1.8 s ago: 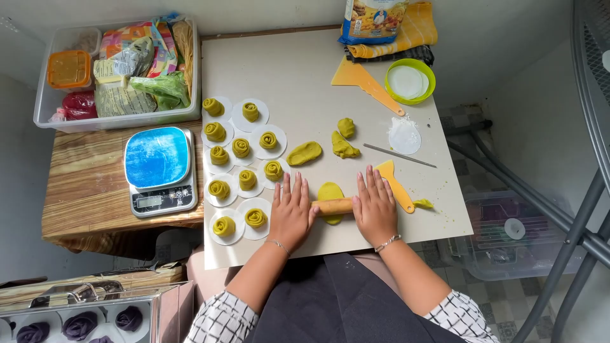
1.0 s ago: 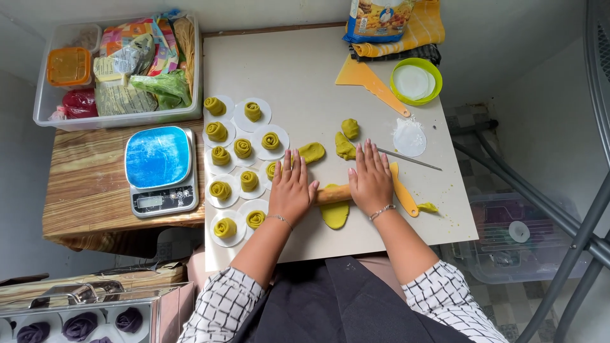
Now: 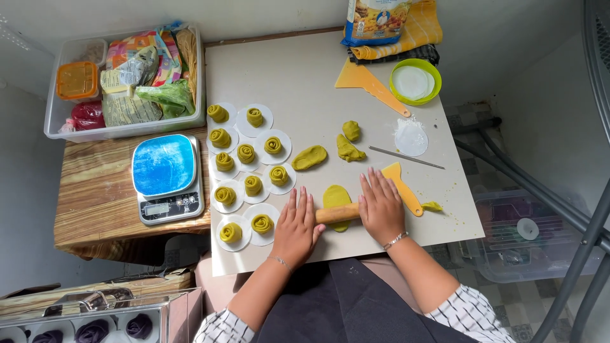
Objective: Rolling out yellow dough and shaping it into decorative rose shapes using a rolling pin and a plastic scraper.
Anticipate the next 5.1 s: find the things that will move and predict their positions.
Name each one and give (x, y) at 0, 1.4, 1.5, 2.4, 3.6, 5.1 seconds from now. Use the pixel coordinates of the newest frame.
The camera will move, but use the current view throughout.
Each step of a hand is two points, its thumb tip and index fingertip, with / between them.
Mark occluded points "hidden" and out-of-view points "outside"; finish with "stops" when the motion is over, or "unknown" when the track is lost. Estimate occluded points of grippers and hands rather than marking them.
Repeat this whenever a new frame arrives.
wooden rolling pin: (337, 213) (336, 201) (335, 210) (335, 207) (339, 219) (334, 204)
left hand: (325, 226)/(310, 196) (322, 201)/(309, 175) (324, 219)/(311, 190) (324, 213)/(310, 186) (324, 244)/(311, 214) (322, 218)/(309, 189)
right hand: (360, 197)/(359, 175) (354, 179)/(363, 157) (357, 196)/(363, 173) (356, 197)/(362, 173) (360, 226)/(367, 199) (356, 196)/(359, 173)

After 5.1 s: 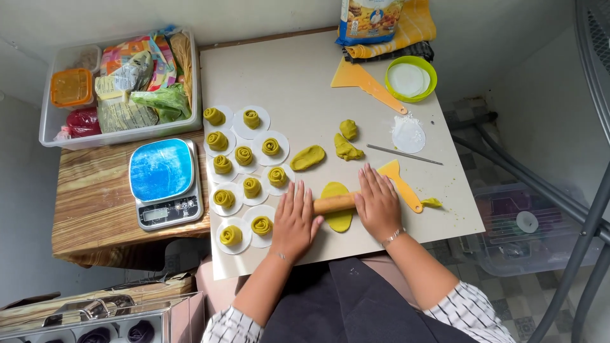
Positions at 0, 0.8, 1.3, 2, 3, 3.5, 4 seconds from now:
left hand: (323, 218)/(309, 189) (317, 223)/(311, 200) (319, 178)/(313, 156) (325, 206)/(313, 181) (321, 190)/(306, 164) (326, 220)/(314, 192) (325, 222)/(310, 192)
right hand: (357, 195)/(359, 171) (357, 203)/(361, 180) (353, 161)/(355, 139) (360, 191)/(363, 169) (355, 176)/(360, 153) (361, 207)/(366, 184) (360, 206)/(362, 183)

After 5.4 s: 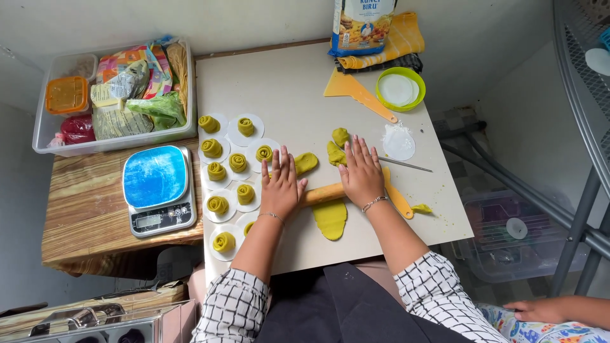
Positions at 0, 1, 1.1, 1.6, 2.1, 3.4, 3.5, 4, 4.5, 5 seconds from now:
wooden rolling pin: (323, 194) (326, 204) (328, 208) (323, 190) (326, 195) (328, 202) (328, 203) (327, 197) (328, 199) (332, 222)
left hand: (307, 180)/(291, 156) (312, 204)/(297, 179) (314, 216)/(299, 190) (306, 175)/(287, 153) (310, 186)/(295, 165) (313, 206)/(297, 182) (314, 210)/(298, 185) (311, 197)/(297, 173) (308, 193)/(299, 172) (317, 240)/(307, 212)
right hand: (340, 166)/(346, 143) (346, 192)/(347, 171) (350, 204)/(350, 181) (337, 164)/(342, 141) (343, 179)/(346, 159) (347, 202)/(349, 178) (348, 206)/(351, 182) (344, 192)/(344, 169) (343, 175)/(346, 155) (354, 224)/(356, 200)

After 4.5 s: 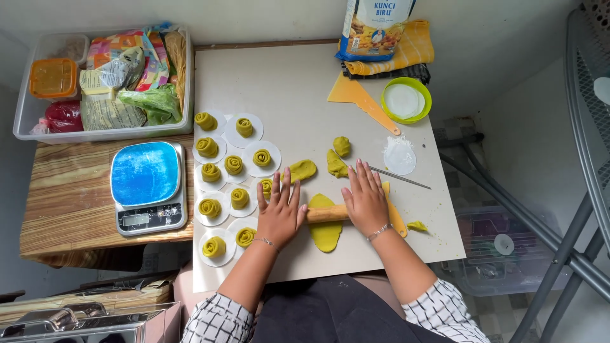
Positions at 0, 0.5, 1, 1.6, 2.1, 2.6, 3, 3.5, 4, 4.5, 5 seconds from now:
wooden rolling pin: (326, 213) (329, 237) (325, 223) (324, 218) (326, 246) (329, 241) (325, 224) (326, 238) (317, 202) (325, 238) (378, 206)
left hand: (307, 206)/(298, 182) (312, 255)/(304, 226) (310, 228)/(299, 203) (307, 222)/(297, 193) (310, 285)/(306, 251) (306, 265)/(302, 235) (309, 232)/(297, 204) (309, 261)/(302, 233) (302, 185)/(286, 160) (307, 261)/(300, 233) (302, 247)/(309, 240)
right hand: (343, 190)/(349, 169) (351, 240)/(355, 216) (346, 210)/(348, 187) (344, 199)/(349, 176) (356, 267)/(359, 241) (352, 256)/(352, 226) (345, 220)/(348, 195) (348, 252)/(355, 227) (334, 177)/(345, 153) (351, 248)/(350, 228) (386, 245)/(400, 237)

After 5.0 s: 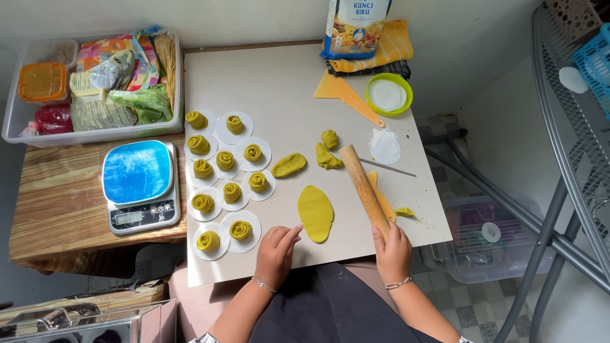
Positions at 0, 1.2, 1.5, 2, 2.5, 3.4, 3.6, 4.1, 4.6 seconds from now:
wooden rolling pin: (366, 193) (357, 181) (357, 181) (357, 181) (357, 181) (357, 181) (357, 181) (356, 173) (360, 166)
left hand: (295, 234)/(300, 226) (315, 233)/(293, 204) (319, 240)/(293, 203) (315, 234)/(288, 201) (314, 234)/(290, 204) (300, 216)/(297, 211) (299, 213)/(296, 210) (297, 222)/(292, 215) (300, 244)/(297, 221)
right hand: (375, 230)/(389, 223) (320, 197)/(319, 186) (309, 194)/(304, 187) (309, 188)/(306, 189) (307, 197)/(307, 197) (339, 201)/(336, 198) (340, 201)/(339, 200) (349, 198)/(359, 184) (369, 192)/(376, 174)

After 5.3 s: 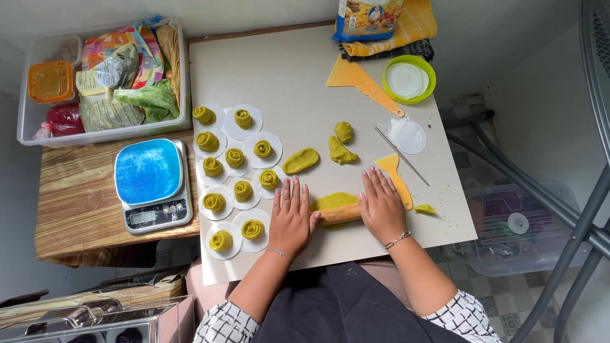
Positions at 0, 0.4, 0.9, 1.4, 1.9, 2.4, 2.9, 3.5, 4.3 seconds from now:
wooden rolling pin: (338, 215) (333, 203) (333, 207) (334, 220) (325, 193) (331, 210) (336, 223) (331, 211) (336, 222)
left hand: (321, 212)/(305, 186) (312, 187)/(298, 162) (315, 195)/(300, 169) (318, 229)/(303, 201) (306, 172)/(291, 148) (315, 206)/(299, 180) (318, 242)/(307, 214) (317, 217)/(301, 190) (318, 245)/(308, 214)
right hand: (360, 194)/(363, 175) (353, 175)/(360, 150) (354, 183)/(360, 161) (358, 214)/(361, 189) (342, 159)/(353, 131) (351, 191)/(356, 167) (360, 225)/(364, 201) (354, 202)/(358, 178) (357, 232)/(361, 202)

